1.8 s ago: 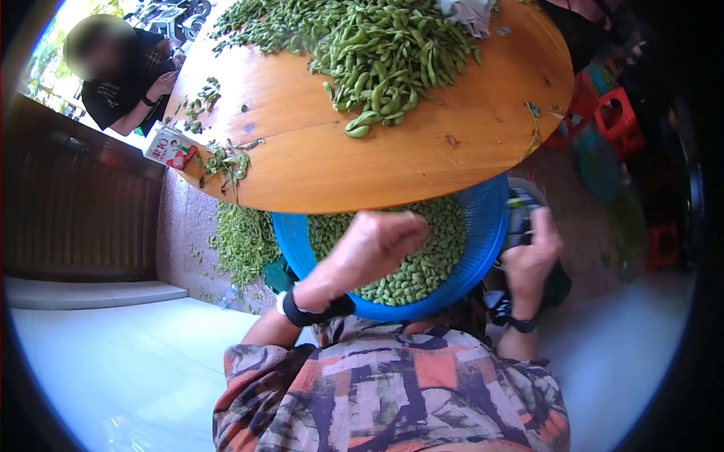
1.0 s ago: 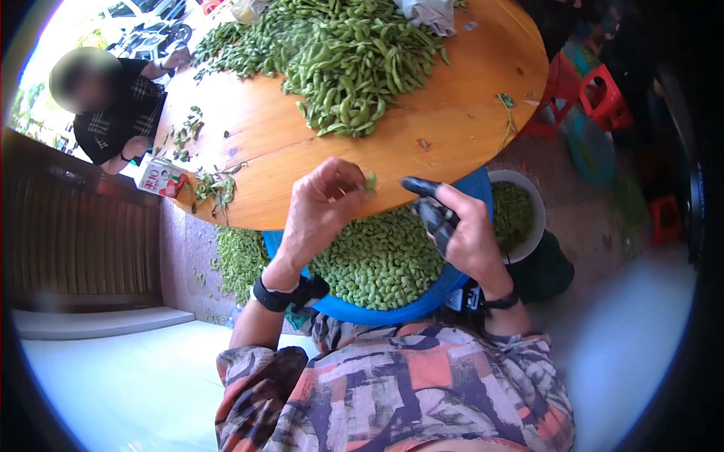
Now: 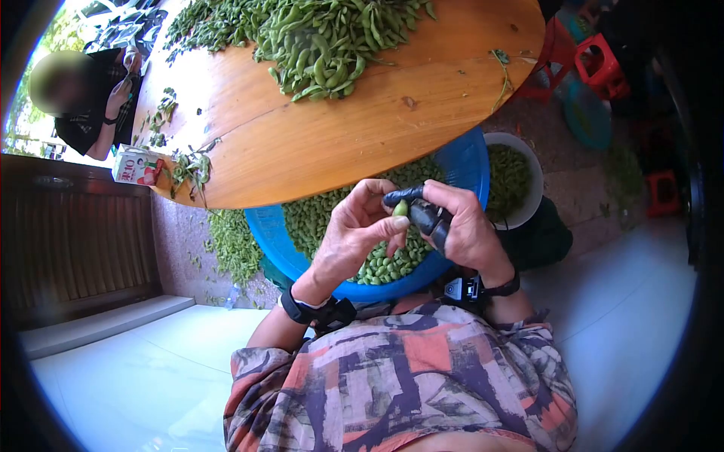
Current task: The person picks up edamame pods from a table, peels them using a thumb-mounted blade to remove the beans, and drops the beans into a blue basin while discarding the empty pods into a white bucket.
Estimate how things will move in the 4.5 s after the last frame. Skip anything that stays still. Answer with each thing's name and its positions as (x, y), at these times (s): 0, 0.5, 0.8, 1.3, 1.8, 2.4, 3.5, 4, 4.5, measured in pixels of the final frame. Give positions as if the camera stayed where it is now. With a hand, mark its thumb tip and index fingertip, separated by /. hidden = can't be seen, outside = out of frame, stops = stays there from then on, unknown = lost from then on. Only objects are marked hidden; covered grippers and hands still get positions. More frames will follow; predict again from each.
green edamame pod: hidden hidden hidden (302, 93) (357, 154) (401, 200) (400, 209) (407, 212) (408, 206)
left hand: (406, 221)/(398, 195) (388, 218)/(393, 198) (388, 229)/(394, 195) (297, 104)/(300, 87) (346, 162)/(348, 169) (388, 194)/(391, 205) (395, 215)/(391, 228) (399, 206)/(409, 225) (407, 218)/(420, 223)
right hand: (419, 219)/(411, 206) (422, 235)/(411, 213) (414, 232)/(405, 214) (554, 198)/(550, 171) (426, 197)/(415, 179) (423, 203)/(407, 203) (424, 210)/(416, 199) (424, 220)/(422, 207) (426, 219)/(423, 205)

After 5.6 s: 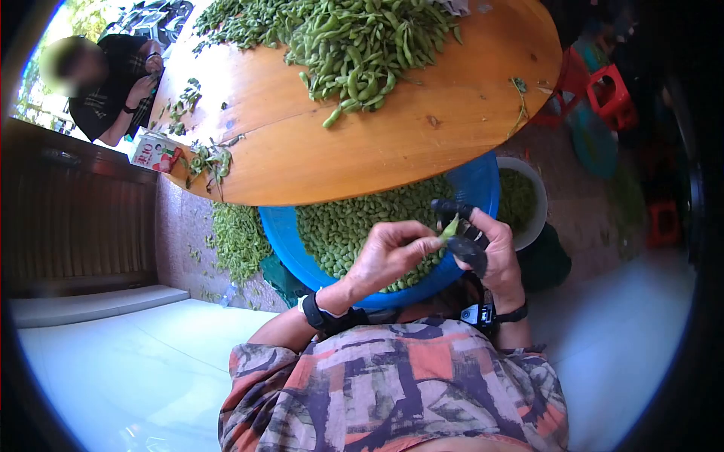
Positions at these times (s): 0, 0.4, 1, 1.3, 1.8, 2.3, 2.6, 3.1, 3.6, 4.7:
long green edamame pod: (333, 118) (332, 116) (411, 208) (414, 212) (420, 224) (409, 223) (411, 221) (400, 224) (543, 189) hidden
left hand: (438, 242)/(439, 246) (329, 127)/(328, 118) (404, 214)/(406, 214) (407, 219)/(406, 219) (422, 239)/(416, 234) (408, 226)/(404, 242) (405, 217)/(409, 239) (399, 227)/(412, 219) (347, 154)/(364, 141) (404, 226)/(401, 228)
right hand: (459, 236)/(444, 211) (552, 218)/(554, 188) (438, 222)/(420, 218) (433, 222)/(422, 227) (435, 236)/(425, 232) (437, 245)/(423, 228) (427, 239)/(421, 220) (420, 254)/(415, 231) (554, 221)/(553, 196) (430, 233)/(414, 213)

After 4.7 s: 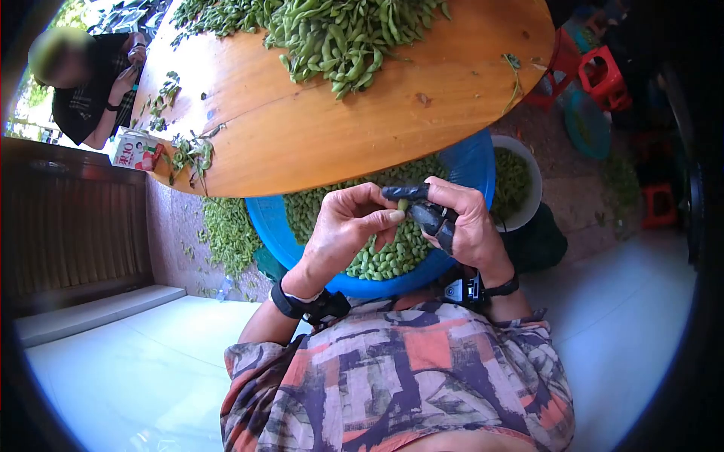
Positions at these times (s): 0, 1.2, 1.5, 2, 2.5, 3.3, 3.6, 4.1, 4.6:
green edamame pod: (403, 206) (403, 212) (405, 220) (394, 215) (399, 209) (437, 203) hidden hidden hidden
left hand: (397, 211)/(394, 213) (388, 210)/(385, 202) (410, 230)/(403, 205) (388, 222)/(404, 206) (396, 213)/(411, 202) (414, 247)/(421, 202) (381, 136)/(392, 124) (368, 70)/(361, 68) (377, 88)/(379, 79)
right hand: (426, 217)/(407, 197) (425, 216)/(411, 221) (418, 230)/(409, 223) (415, 235)/(405, 218) (411, 234)/(409, 209) (441, 216)/(436, 191) (558, 191)/(558, 168) (530, 192)/(526, 166) (486, 178)/(473, 148)

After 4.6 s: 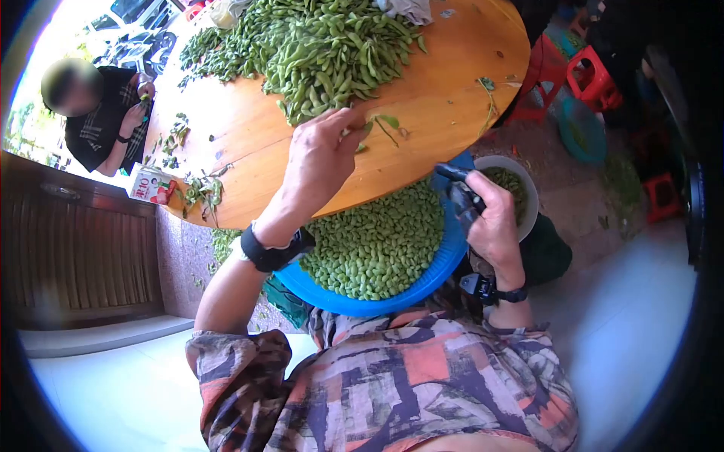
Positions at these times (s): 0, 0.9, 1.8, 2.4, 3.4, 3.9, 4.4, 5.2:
edamame sprig with stem: (385, 124) (400, 188) (448, 92) (418, 185) (386, 232) (383, 225) (382, 229) (380, 234)
left hand: (358, 128)/(360, 120) (402, 212)/(401, 217) (417, 99)/(406, 109) (412, 207)/(418, 227) (395, 251)/(402, 273) (393, 243)/(395, 264) (397, 252)/(377, 263) (388, 257)/(382, 253)
right hand: (462, 198)/(448, 172) (427, 210)/(418, 217) (473, 111)/(454, 103) (444, 199)/(429, 208) (415, 230)/(402, 244) (407, 237)/(394, 234) (404, 239)/(395, 242) (397, 243)/(381, 225)

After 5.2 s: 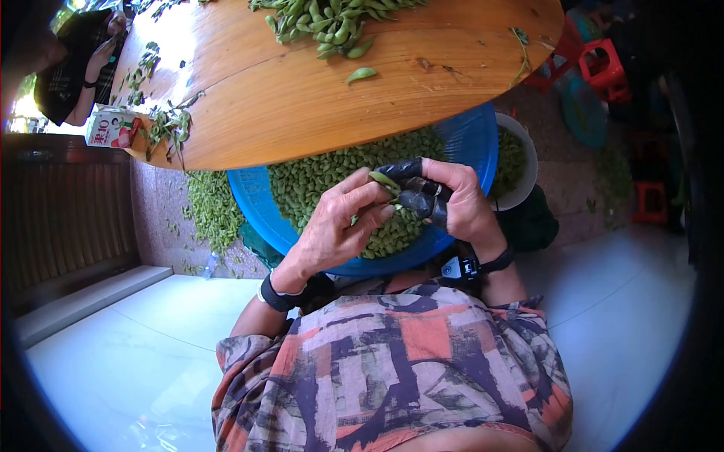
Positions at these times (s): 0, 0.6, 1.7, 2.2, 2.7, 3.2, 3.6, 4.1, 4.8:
edamame sprig with stem: (386, 183) (385, 182) (394, 198) (399, 190) (415, 203) (414, 206) (407, 217) (354, 220) hidden
short green edamame pod: (362, 75) (362, 75) (362, 75) (362, 75) (362, 75) (362, 75) (362, 75) (362, 75) (389, 122)
left hand: (393, 213)/(386, 207) (392, 204)/(387, 200) (393, 199)/(389, 176) (403, 208)/(413, 187) (404, 207)/(407, 204) (407, 205)/(404, 209) (401, 213)/(406, 207) (367, 212)/(364, 207) (354, 75)/(361, 61)
right hand: (407, 197)/(389, 171) (411, 203)/(392, 176) (409, 213)/(400, 198) (420, 212)/(413, 193) (440, 203)/(422, 171) (442, 227)/(419, 197) (428, 225)/(412, 209) (457, 193)/(444, 157) (567, 177)/(572, 144)

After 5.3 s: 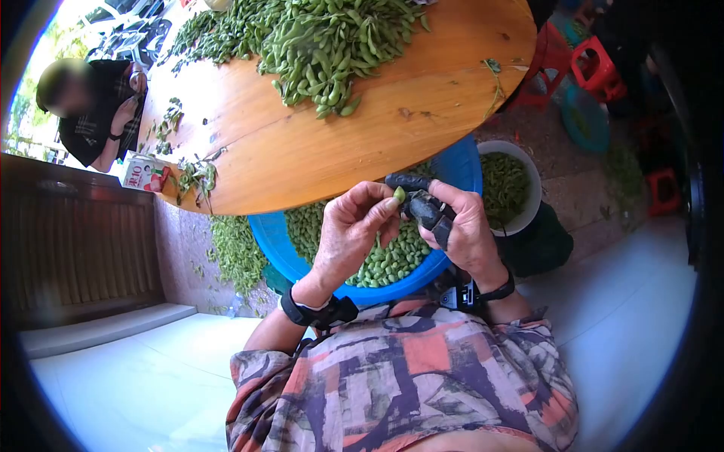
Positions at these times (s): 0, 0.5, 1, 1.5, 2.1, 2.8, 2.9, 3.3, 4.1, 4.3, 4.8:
short green edamame pod: (398, 195) (397, 220) (362, 242) (400, 211) hidden hidden hidden hidden hidden hidden hidden
plump green edamame pod: (350, 108) (350, 108) (350, 108) (350, 108) (366, 113) (389, 187) (391, 193) (389, 207) (436, 190) (532, 163) hidden
left hand: (393, 200)/(397, 203) (389, 219)/(392, 220) (371, 228)/(370, 227) (394, 225)/(398, 218) (354, 117)/(354, 109) (384, 202)/(375, 199) (386, 208)/(373, 204) (398, 220)/(386, 189) (379, 234)/(402, 204) (349, 175)/(365, 160) (341, 109)/(343, 100)
right hand: (429, 211)/(405, 200) (421, 227)/(404, 225) (431, 217)/(419, 193) (410, 207)/(404, 187) (519, 176)/(512, 174) (412, 199)/(395, 204) (420, 196)/(398, 205) (408, 219)/(396, 217) (458, 222)/(453, 199) (537, 194)/(537, 173) (489, 193)/(478, 169)

